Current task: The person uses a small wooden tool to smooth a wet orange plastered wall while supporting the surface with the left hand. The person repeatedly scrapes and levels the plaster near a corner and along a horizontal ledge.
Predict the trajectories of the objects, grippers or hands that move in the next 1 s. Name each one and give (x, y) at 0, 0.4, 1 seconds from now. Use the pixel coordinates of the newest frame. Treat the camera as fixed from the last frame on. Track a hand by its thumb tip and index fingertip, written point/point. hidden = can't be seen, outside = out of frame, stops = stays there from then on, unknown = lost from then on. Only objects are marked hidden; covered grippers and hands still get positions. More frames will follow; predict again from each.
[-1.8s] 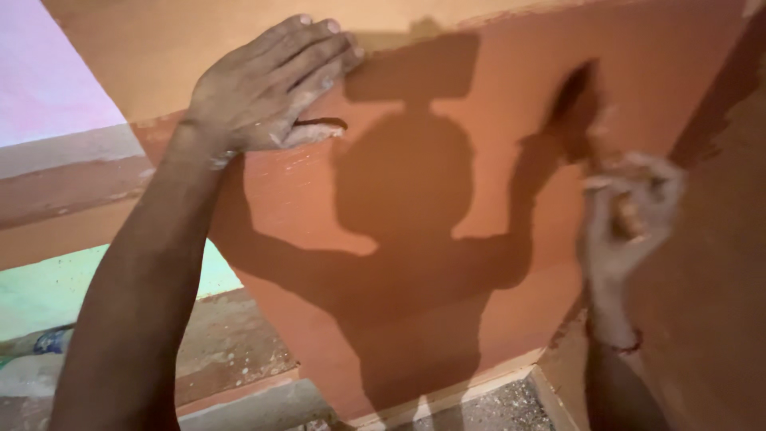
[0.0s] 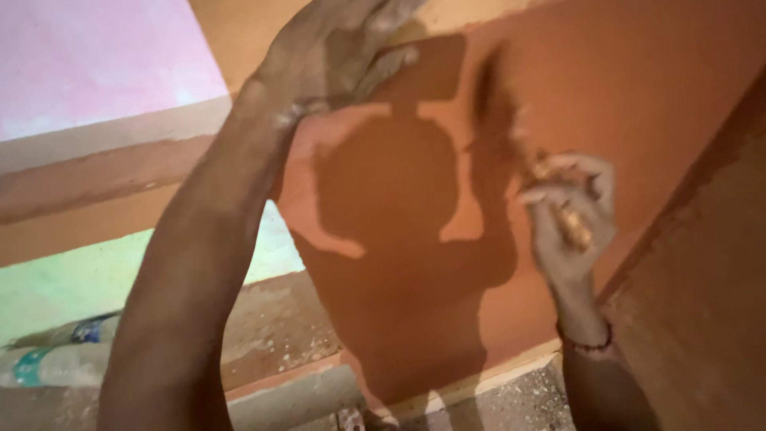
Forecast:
paintbrush with wooden handle: (527, 156) (391, 194) (546, 173)
right hand: (541, 189)/(534, 194) (442, 229)/(432, 236) (559, 222)/(557, 211)

